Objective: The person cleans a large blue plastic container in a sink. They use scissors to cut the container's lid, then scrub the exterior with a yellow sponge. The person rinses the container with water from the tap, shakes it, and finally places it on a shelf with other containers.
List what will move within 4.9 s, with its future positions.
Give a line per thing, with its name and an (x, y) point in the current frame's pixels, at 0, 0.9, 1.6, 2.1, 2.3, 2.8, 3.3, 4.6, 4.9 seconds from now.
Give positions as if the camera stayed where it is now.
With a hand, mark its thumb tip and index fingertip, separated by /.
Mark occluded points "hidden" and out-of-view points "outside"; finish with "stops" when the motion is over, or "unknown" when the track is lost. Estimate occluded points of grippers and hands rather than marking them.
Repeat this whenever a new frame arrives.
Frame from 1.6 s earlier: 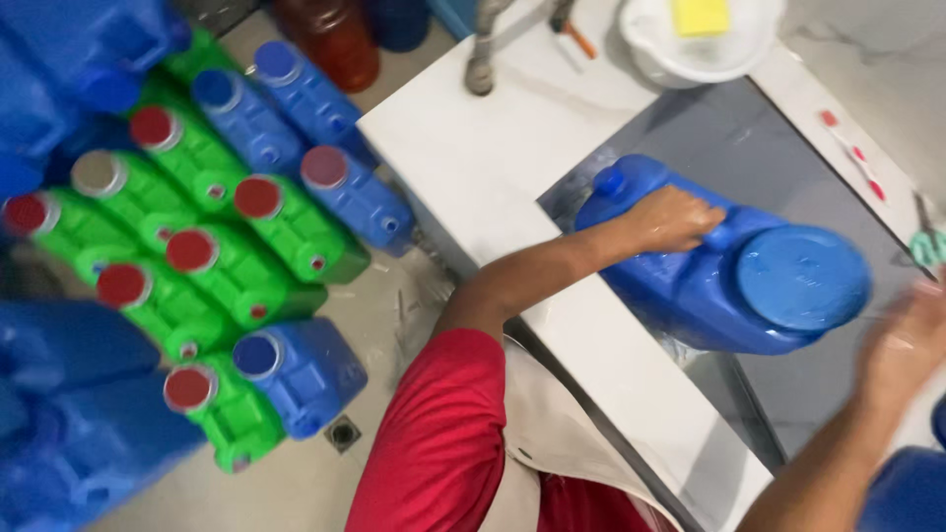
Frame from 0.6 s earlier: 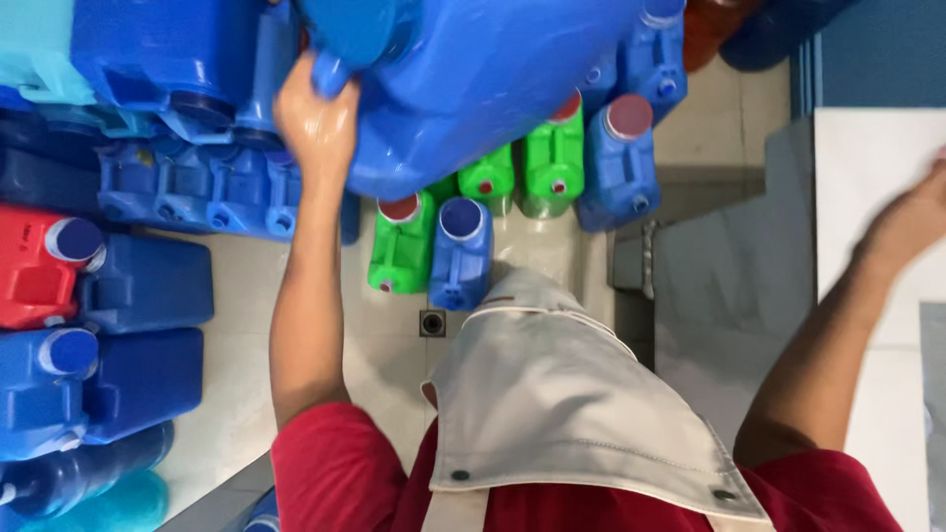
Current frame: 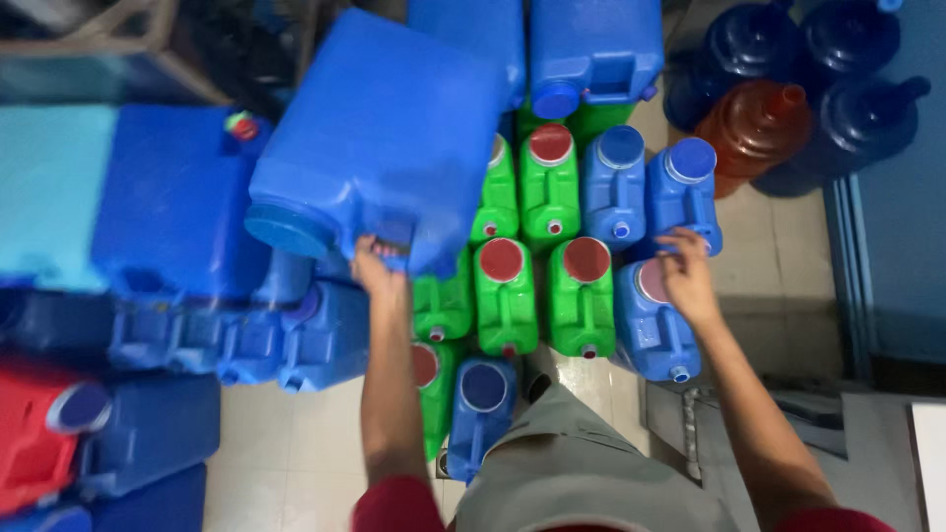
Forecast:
blue water container with light blue lid: (381, 143) (429, 48) hidden hidden hidden outside stops
blue water container with label: (479, 421) (479, 421) (479, 421) (463, 394) (466, 384) (528, 346) outside outside outside
dark blue round lid: (483, 386) (483, 386) (483, 386) (476, 360) (489, 357) (758, 476) outside outside outside
white and blue plastic seal strip: hidden hidden hidden hidden hidden (563, 386) outside outside outside
left hand: (367, 232)/(361, 227) (429, 90)/(444, 94) (462, 350)/(458, 350) (492, 386)/(466, 377) (487, 383)/(465, 374) (508, 372)/(514, 345) outside outside (940, 501)/outside
right hand: (665, 253)/(660, 239) (672, 300)/(670, 291) (627, 295)/(622, 284) (637, 364)/(631, 351) (650, 391)/(641, 374) (835, 431)/(836, 409) outside outside outside

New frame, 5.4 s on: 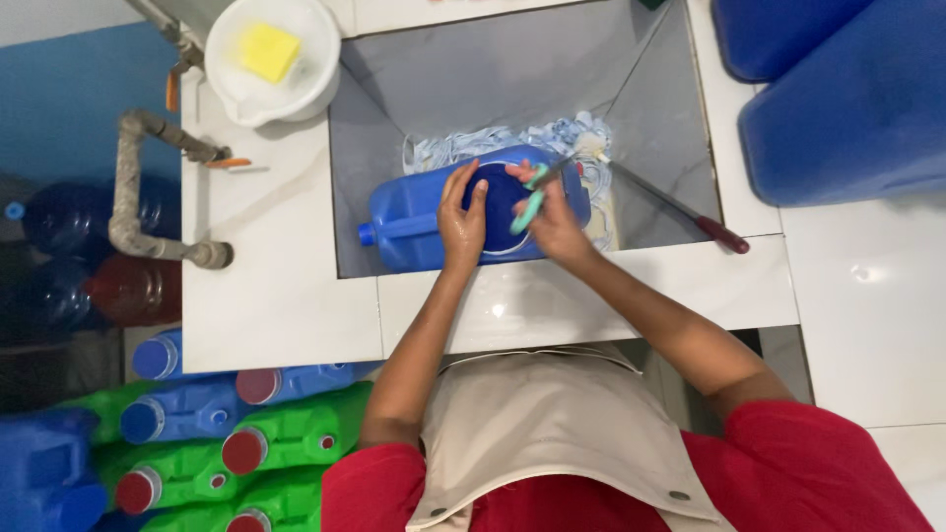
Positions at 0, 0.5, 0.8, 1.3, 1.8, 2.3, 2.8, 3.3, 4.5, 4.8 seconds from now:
blue water container with label: (440, 216) (405, 237) (419, 232) (450, 190) stops
dark blue round lid: (501, 207) (486, 219) (475, 223) (464, 218) (450, 200) (434, 216) (413, 93) (444, 124) (258, 229) (242, 252)
scissors with mint green handles: (538, 189) (450, 102) (527, 174) (468, 141) (484, 232) (445, 191) (419, 20) (559, 26) (586, 73) (584, 115)
white and blue plastic seal strip: (503, 251) (516, 217) (510, 222) (423, 193) (426, 165) (424, 182) (393, 101) (525, 74) (589, 132) (583, 164)
left hand: (485, 185)/(475, 163) (499, 220)/(465, 170) (446, 201)/(424, 224) (442, 200)/(428, 201) (441, 186)/(429, 169) (448, 194)/(430, 175) (412, 117)/(394, 88) (440, 153)/(422, 123) (233, 244)/(233, 238) (265, 278)/(211, 251)
right hand: (512, 205)/(520, 177) (442, 91)/(433, 107) (511, 178)/(502, 160) (458, 149)/(451, 145) (494, 231)/(489, 265) (466, 201)/(453, 175) (432, 42)/(430, 11) (575, 51)/(584, 37) (585, 80)/(597, 68) (583, 127)/(600, 121)

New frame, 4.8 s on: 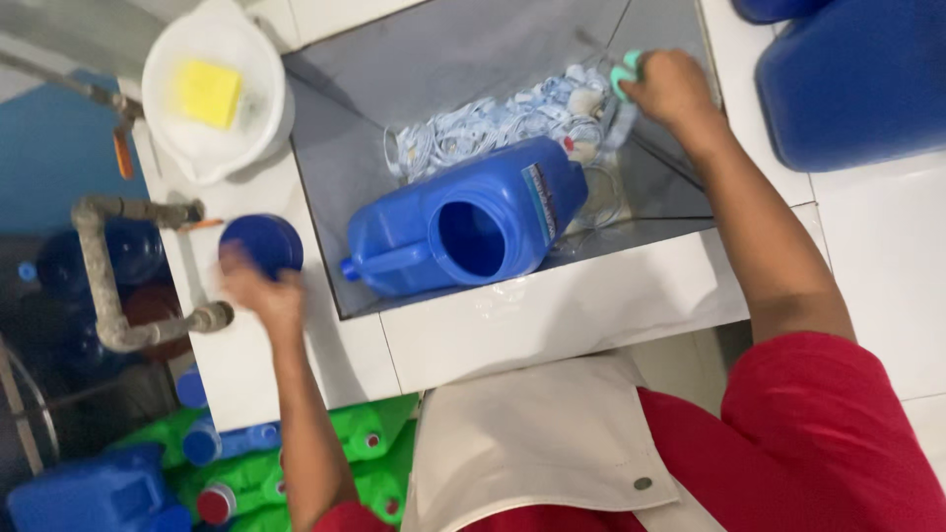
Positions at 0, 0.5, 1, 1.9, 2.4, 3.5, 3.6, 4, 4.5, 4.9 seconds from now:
blue water container with label: (466, 219) (401, 217) (300, 283) (284, 293) (275, 299) (277, 304) (267, 298) (271, 299) (309, 312) (373, 234)
scissors with mint green handles: (621, 68) (617, 100) (558, 118) (546, 120) (523, 118) (521, 182) (525, 175) (500, 178) (463, 139) (559, 62)
left hand: (288, 272)/(231, 250) (255, 293)/(235, 270) (136, 309)/(120, 308) (140, 330)/(127, 333) (149, 335)/(136, 338) (122, 336)/(109, 342) (122, 335)/(110, 340) (139, 335)/(126, 339) (214, 318)/(192, 319) (335, 253)/(314, 242)
right hand: (620, 84)/(641, 75) (615, 119)/(617, 90) (576, 126)/(556, 94) (562, 122)/(538, 94) (549, 112)/(527, 88) (551, 189)/(563, 163) (562, 179)/(574, 146) (539, 180)/(552, 158) (491, 130)/(481, 108) (575, 71)/(597, 63)

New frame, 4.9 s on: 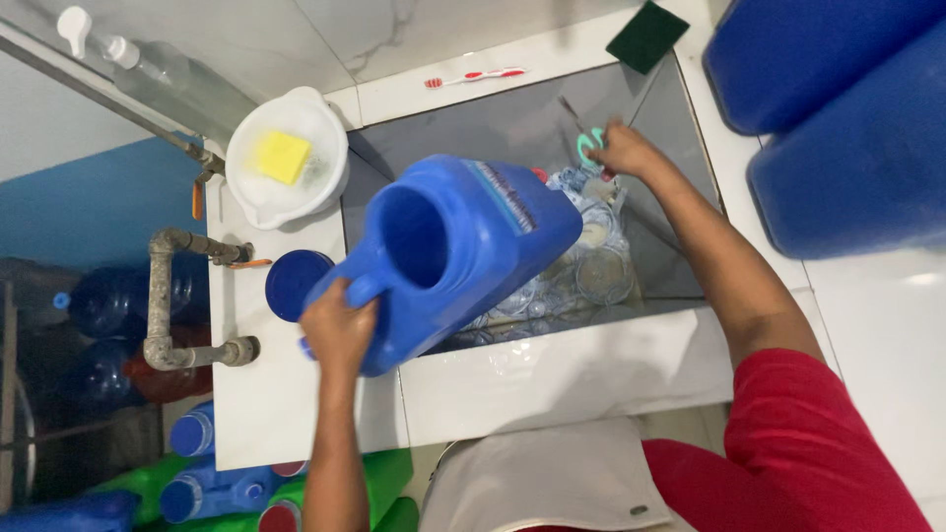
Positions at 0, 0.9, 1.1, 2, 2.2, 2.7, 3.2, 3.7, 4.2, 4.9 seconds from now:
blue water container with label: (451, 251) (504, 262) (498, 274) (481, 240) (493, 258) (489, 257) (498, 256) (498, 261) (505, 254) (497, 260)
scissors with mint green handles: (585, 139) (563, 88) stops
yellow sponge: (281, 155) (244, 140) (244, 127) (411, 262) (438, 283) (491, 212) (550, 179) (541, 165) (487, 161) (457, 135)
left hand: (373, 296)/(355, 284) (467, 261)/(444, 256) (464, 266)/(442, 261) (449, 241)/(433, 235) (442, 241)/(439, 238) (422, 251)/(418, 251) (423, 253)/(418, 269) (419, 253)/(412, 268) (469, 246)/(464, 252) (473, 241)/(451, 212)
right hand: (590, 153)/(609, 147) (340, 203)/(312, 167) (400, 159)/(373, 128) (472, 296)/(461, 285) (473, 330)/(458, 307) (527, 247)/(523, 235) (554, 211)/(554, 196) (543, 193)/(544, 179) (508, 154)/(501, 168) (490, 177)/(498, 156)

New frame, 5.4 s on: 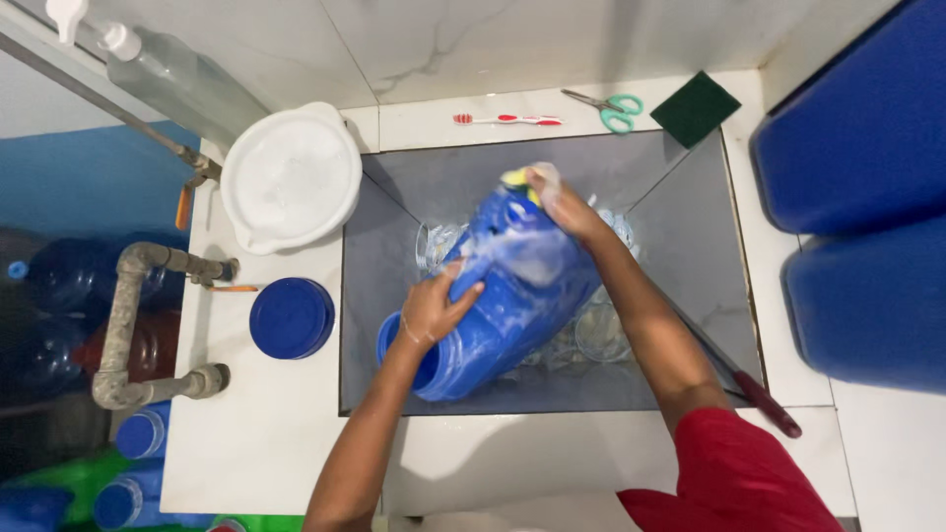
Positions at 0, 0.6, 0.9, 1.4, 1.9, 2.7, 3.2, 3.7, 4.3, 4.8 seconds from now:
blue water container with label: (495, 296) (489, 287) (484, 260) (487, 270) (495, 277) (491, 294) (464, 288) (469, 278) (500, 309) (531, 290)
yellow sponge: (522, 182) (509, 166) (546, 252) (493, 283) (526, 189) (511, 190) (506, 179) (501, 163) (494, 273) (555, 230)
left hand: (485, 275)/(471, 245) (430, 255)/(424, 245) (432, 223)/(414, 212) (467, 222)/(444, 190) (485, 277)/(465, 247) (429, 309)/(417, 288) (402, 288)/(395, 287) (417, 289)/(401, 284) (488, 296)/(474, 276) (527, 281)/(520, 273)
right hand: (533, 164)/(527, 169) (516, 202)/(530, 179) (538, 269)/(545, 250) (487, 305)/(482, 261) (549, 187)/(539, 178) (527, 198)/(520, 186) (514, 186)/(512, 177) (510, 186)/(524, 169) (501, 267)/(492, 252) (517, 203)/(530, 231)

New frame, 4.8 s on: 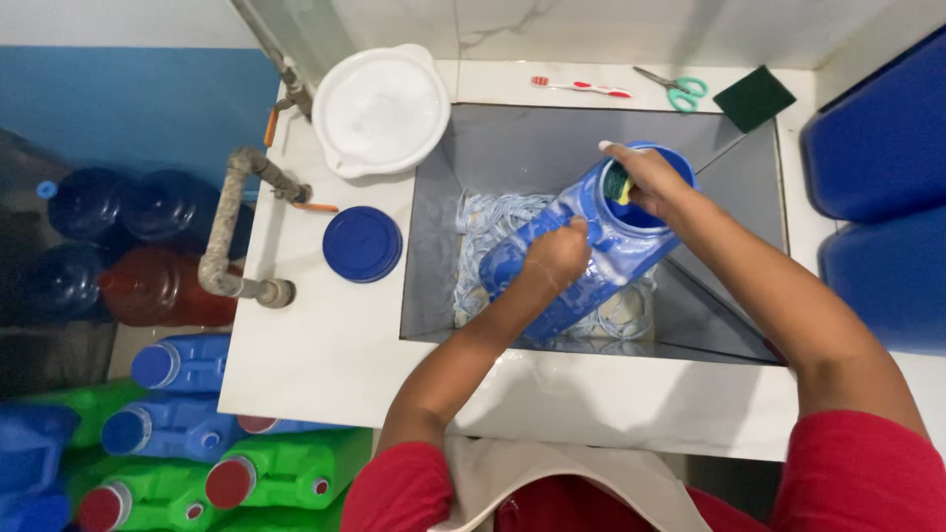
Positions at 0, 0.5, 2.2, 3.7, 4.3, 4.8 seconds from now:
blue water container with label: (584, 251) (566, 241) (561, 246) (571, 208) (601, 215) (608, 233)
yellow sponge: (619, 185) (612, 232) (381, 112) stops
water hose with pink nozzle: hidden hidden (525, 109) (562, 98) (570, 103) (563, 106)
left hand: (581, 242)/(574, 235) (484, 157)/(470, 158) (554, 233)/(534, 221) (537, 200)/(521, 177) (602, 173)/(598, 141) (607, 224)/(626, 190)
right hand: (582, 161)/(588, 193) (601, 245)/(616, 227) (521, 89)/(516, 98) (566, 99)/(556, 111) (572, 92)/(562, 104) (567, 106)/(559, 116)

